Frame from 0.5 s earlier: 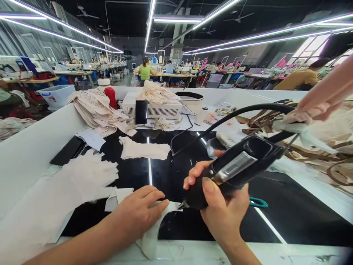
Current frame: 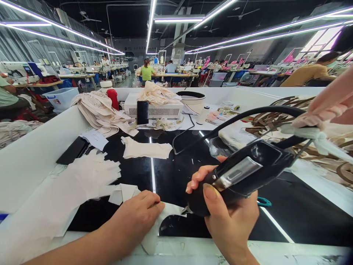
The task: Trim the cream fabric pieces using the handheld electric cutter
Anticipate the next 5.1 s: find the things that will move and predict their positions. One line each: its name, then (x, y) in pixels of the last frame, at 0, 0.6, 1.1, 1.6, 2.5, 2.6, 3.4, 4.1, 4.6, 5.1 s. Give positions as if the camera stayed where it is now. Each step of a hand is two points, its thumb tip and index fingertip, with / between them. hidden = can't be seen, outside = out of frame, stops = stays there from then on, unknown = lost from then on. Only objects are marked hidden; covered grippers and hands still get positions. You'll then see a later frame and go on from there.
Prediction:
black handheld electric cutter: (238, 175) (235, 176) (223, 171) (215, 172) (214, 173) (213, 174) (239, 185) (236, 188) (235, 188) (223, 175)
cream fabric piece: (151, 221) (151, 210) (153, 213) (151, 213) (153, 221) (153, 222) (156, 208) (146, 209) (145, 206) (146, 205)
left hand: (150, 208)/(160, 212) (170, 225)/(169, 213) (174, 233)/(173, 218) (171, 235)/(170, 220) (168, 240)/(164, 228) (168, 239)/(165, 228) (144, 212)/(150, 208) (168, 236)/(171, 238) (159, 230)/(168, 226) (160, 228)/(168, 225)
right hand: (201, 177)/(216, 162) (201, 177)/(213, 162) (190, 172)/(201, 170) (179, 174)/(196, 167) (181, 178)/(192, 165) (178, 180)/(191, 168) (203, 190)/(214, 165) (198, 196)/(210, 171) (198, 198)/(209, 171) (190, 183)/(202, 161)

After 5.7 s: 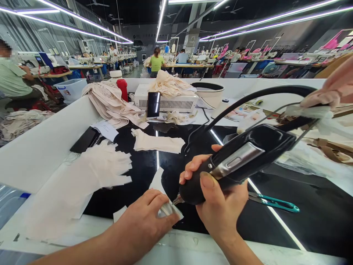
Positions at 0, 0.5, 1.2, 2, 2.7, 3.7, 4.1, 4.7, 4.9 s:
black handheld electric cutter: (235, 163) (246, 169) (249, 168) (247, 168) (251, 176) (241, 166) (232, 159) (226, 151) (218, 149)
cream fabric piece: (156, 191) (163, 202) (163, 203) (156, 227) (153, 222) stops
left hand: (166, 214)/(179, 214) (168, 217)/(167, 206) (170, 224)/(172, 208) (157, 195)/(167, 197) (154, 193)/(165, 196) (156, 200)/(171, 207) stops
right hand: (199, 165)/(211, 154) (201, 173)/(215, 153) (205, 170)/(217, 151) (200, 173)/(216, 153) (205, 180)/(218, 157) (195, 163)/(212, 151) (189, 157)/(203, 154) (185, 150)/(203, 144) (181, 149)/(197, 147)

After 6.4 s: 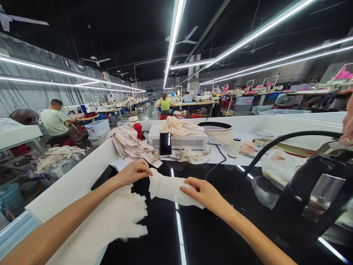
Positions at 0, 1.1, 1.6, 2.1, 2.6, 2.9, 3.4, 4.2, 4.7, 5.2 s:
black handheld electric cutter: (312, 202) (312, 202) (312, 202) (312, 202) (312, 202) (312, 202) (312, 202) (312, 202) (312, 202) (284, 191)
cream fabric piece: hidden hidden hidden (95, 229) (95, 231) (91, 232) (148, 257) (174, 226) outside outside
left hand: (149, 174)/(152, 177) (162, 188)/(165, 175) (160, 186)/(162, 181) (123, 184)/(116, 191) (112, 203)/(105, 208) (120, 196)/(108, 205) (159, 214)/(144, 219) (154, 230)/(149, 236) outside outside
right hand: (177, 186)/(186, 192) (183, 178)/(182, 183) (183, 182)/(182, 183) (176, 195)/(172, 192) (168, 222)/(163, 231) (146, 237)/(144, 232) outside (198, 229)/(197, 237) unknown

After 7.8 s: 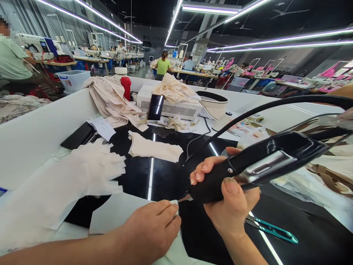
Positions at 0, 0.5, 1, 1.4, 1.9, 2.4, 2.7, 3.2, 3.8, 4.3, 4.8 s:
black handheld electric cutter: (254, 168) (250, 169) (243, 170) (269, 173) (274, 181) hidden hidden hidden hidden hidden hidden
cream fabric piece: (138, 221) (136, 221) (134, 220) (133, 219) (132, 219) (129, 208) stops
left hand: (175, 222)/(177, 219) (173, 221)/(176, 217) (173, 220)/(176, 215) (170, 219)/(176, 216) (167, 215)/(172, 210) (162, 220)/(173, 229) (172, 242)/(180, 247) outside outside (187, 260)/(185, 244) (187, 259)/(186, 250)
right hand: (223, 173)/(226, 151) (217, 171)/(220, 155) (207, 171)/(213, 153) (225, 172)/(230, 152) (230, 178)/(233, 159) (294, 244)/(276, 190) outside/(277, 205) (301, 261)/(283, 202) (297, 259)/(277, 200) (301, 258)/(279, 201) (303, 261)/(281, 201)

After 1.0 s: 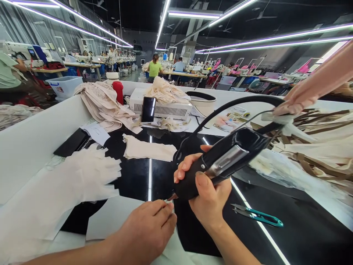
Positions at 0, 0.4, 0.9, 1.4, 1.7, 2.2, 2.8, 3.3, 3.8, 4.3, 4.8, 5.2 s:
black handheld electric cutter: (222, 162) (241, 163) (242, 168) (310, 209) (324, 227) (319, 224) (315, 221) (315, 220) (315, 220) (311, 223) (322, 232) (322, 225)
cream fabric piece: (132, 222) (132, 222) (131, 222) (127, 211) (128, 210) (127, 210) (128, 211) (128, 212) (127, 212) (128, 211) (127, 210) (130, 211)
left hand: (171, 218)/(174, 213) (168, 218)/(173, 214) (165, 215)/(169, 209) (159, 219)/(171, 227) (171, 239)/(179, 244) (181, 263)/outside outside (185, 255)/(183, 241) (185, 255)/(184, 246) (185, 254)/(185, 245) (183, 249)/(184, 240) (182, 247)/(182, 238)
right hand: (194, 166)/(201, 150) (210, 166)/(216, 148) (214, 171)/(218, 153) (265, 223)/(254, 178) (269, 244)/(254, 191) (270, 236)/(259, 188) (268, 236)/(255, 187) (271, 234)/(257, 188) (272, 236)/(258, 187) (255, 227)/(251, 189) (272, 244)/(261, 194) (267, 232)/(263, 191)

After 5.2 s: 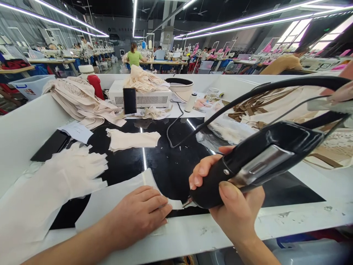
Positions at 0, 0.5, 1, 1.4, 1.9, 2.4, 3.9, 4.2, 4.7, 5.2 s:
black handheld electric cutter: (254, 165) (251, 155) (228, 150) (240, 154) (244, 155) (246, 158) (212, 140) (204, 137) (197, 140) (197, 142)
cream fabric piece: (122, 197) (127, 199) (127, 199) (128, 200) (126, 199) (126, 199) (136, 200) (130, 201) stops
left hand: (170, 215)/(171, 209) (170, 214)/(169, 207) (172, 211)/(171, 206) (171, 212)/(170, 207) (171, 212)/(171, 207) (171, 211)/(170, 206) (140, 184)/(134, 195) (157, 188)/(165, 178) (152, 197)/(162, 182) (154, 198)/(161, 184)
right hand: (219, 180)/(220, 152) (219, 163)/(222, 143) (195, 159)/(202, 142) (208, 160)/(214, 143) (211, 163)/(218, 143) (212, 165)/(216, 145) (185, 141)/(194, 138) (179, 140)/(186, 139) (174, 145)/(181, 141) (174, 147)/(181, 142)

